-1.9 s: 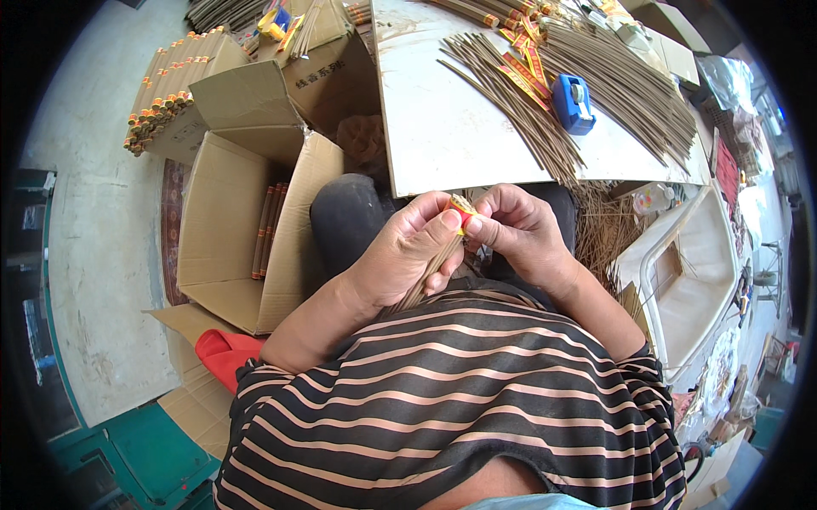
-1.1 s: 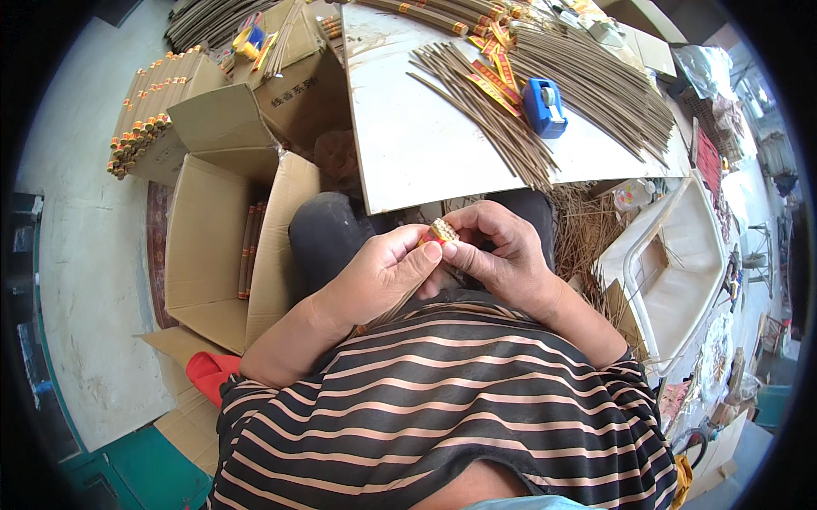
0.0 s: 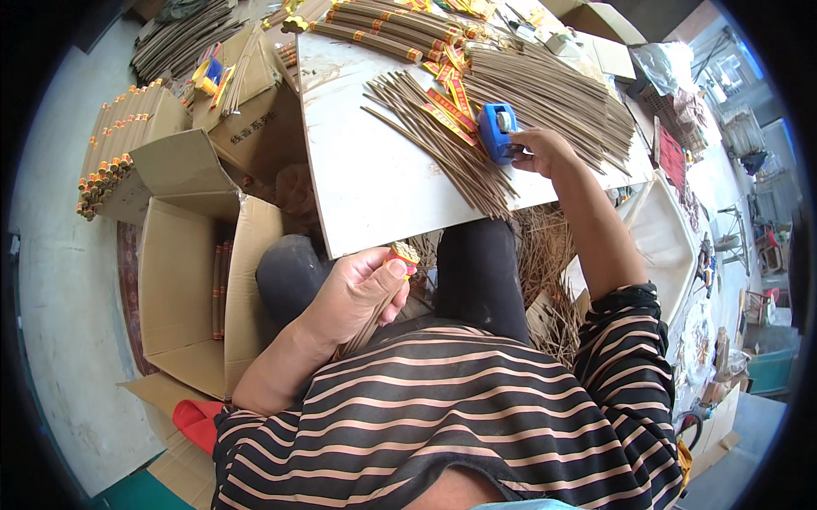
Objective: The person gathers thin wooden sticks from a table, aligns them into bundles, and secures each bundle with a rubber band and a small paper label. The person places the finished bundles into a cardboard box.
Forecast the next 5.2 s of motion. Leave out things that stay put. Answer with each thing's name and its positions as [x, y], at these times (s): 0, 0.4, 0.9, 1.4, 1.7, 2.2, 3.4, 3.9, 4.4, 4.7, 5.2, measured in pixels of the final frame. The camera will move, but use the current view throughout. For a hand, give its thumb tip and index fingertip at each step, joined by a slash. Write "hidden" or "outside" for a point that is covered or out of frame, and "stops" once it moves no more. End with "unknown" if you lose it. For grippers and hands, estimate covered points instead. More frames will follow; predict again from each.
right hand: [508, 133]/[512, 138] [514, 149]/[514, 154] [516, 148]/[517, 152] [519, 149]/[519, 152] [519, 150]/[518, 153] [519, 143]/[517, 147] [390, 275]/[395, 276] [392, 265]/[401, 262] [397, 263]/[419, 262] [390, 271]/[414, 267] [394, 275]/[421, 262]

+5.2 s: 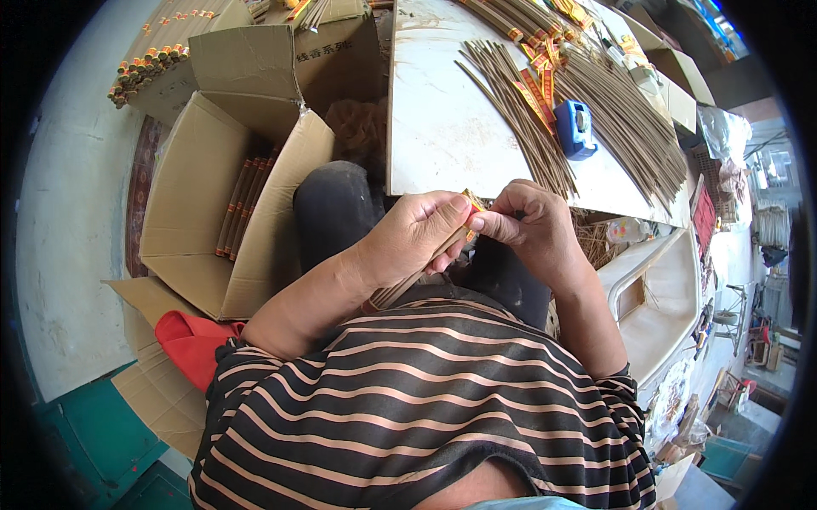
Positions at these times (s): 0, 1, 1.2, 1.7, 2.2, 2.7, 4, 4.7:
bundle of thin wooden sticks: [425, 258] [421, 251] [424, 255] [434, 101] [434, 78] [446, 74] [478, 107] [486, 162]
left hand: [463, 197]/[475, 232] [451, 175]/[488, 170] [456, 183]/[494, 174] outside [481, 16]/outside outside [512, 29]/[487, 22] outside
right hand: [471, 225]/[496, 222] [473, 221]/[476, 203] [472, 220]/[467, 204] [525, 172]/[519, 181] [530, 183]/[527, 190] [502, 194]/[501, 203] [453, 135]/[476, 139] [441, 175]/[462, 159]

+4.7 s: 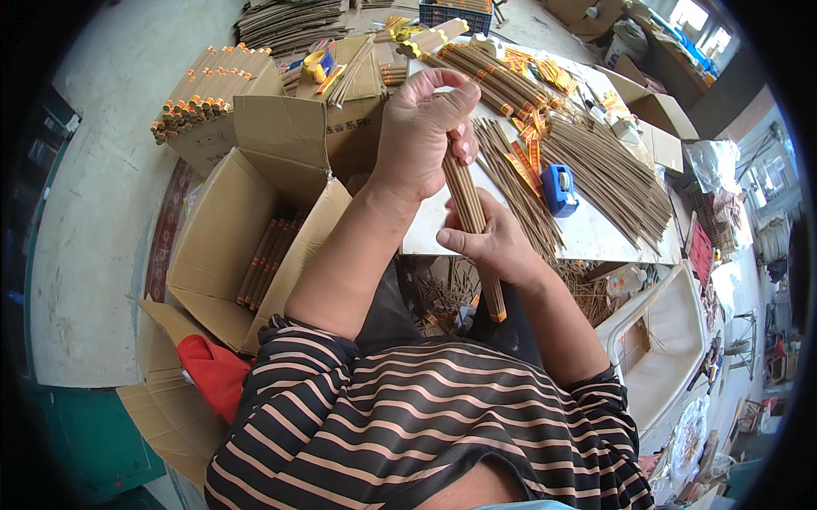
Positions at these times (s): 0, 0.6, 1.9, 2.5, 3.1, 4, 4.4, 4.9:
bundle of thin wooden sticks: [470, 214] [471, 199] [477, 167] [478, 168] [478, 179] [427, 288] [429, 333] [431, 320]
left hand: [473, 88]/[462, 86] [509, 84]/[494, 57] [520, 145]/[473, 96] [532, 135]/[515, 123] [539, 150]/[511, 159] [509, 259]/[514, 234] [486, 307]/[489, 304] [464, 277]/[469, 302]
right hand: [439, 228]/[456, 217] [434, 221]/[450, 214] [444, 179]/[448, 154] [439, 174]/[445, 152] [437, 192]/[447, 162] [485, 234]/[497, 209] [482, 267]/[480, 276] [472, 282]/[461, 272]

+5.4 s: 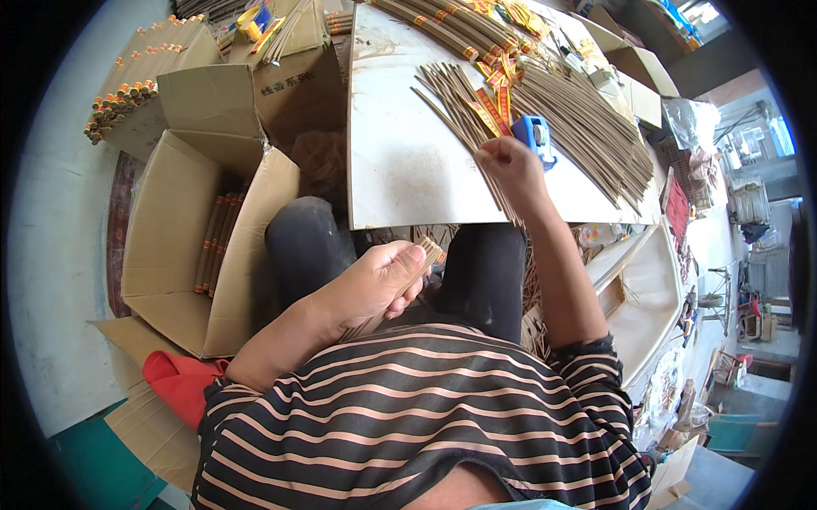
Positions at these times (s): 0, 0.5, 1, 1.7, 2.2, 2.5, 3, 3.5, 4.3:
bundle of thin wooden sticks: [387, 296] [373, 278] [367, 279] [365, 285] [370, 301] stops
red and yellow paper label: [486, 120] [486, 120] [489, 120] [470, 170] [421, 254] [419, 266] [411, 257] stops
left hand: [424, 247]/[429, 276] [406, 228]/[416, 259] [400, 228]/[411, 259] [400, 230]/[411, 261] [407, 249]/[421, 266] [406, 249]/[422, 269] [403, 250]/[423, 263] [392, 245]/[422, 268] unknown
right hand: [476, 155]/[480, 155] [501, 130]/[510, 133] [489, 127]/[501, 125] [462, 161]/[462, 162] [427, 258]/[425, 260] [427, 263]/[429, 270] [414, 256]/[420, 266] [412, 257]/[421, 265] [416, 259]/[426, 271]

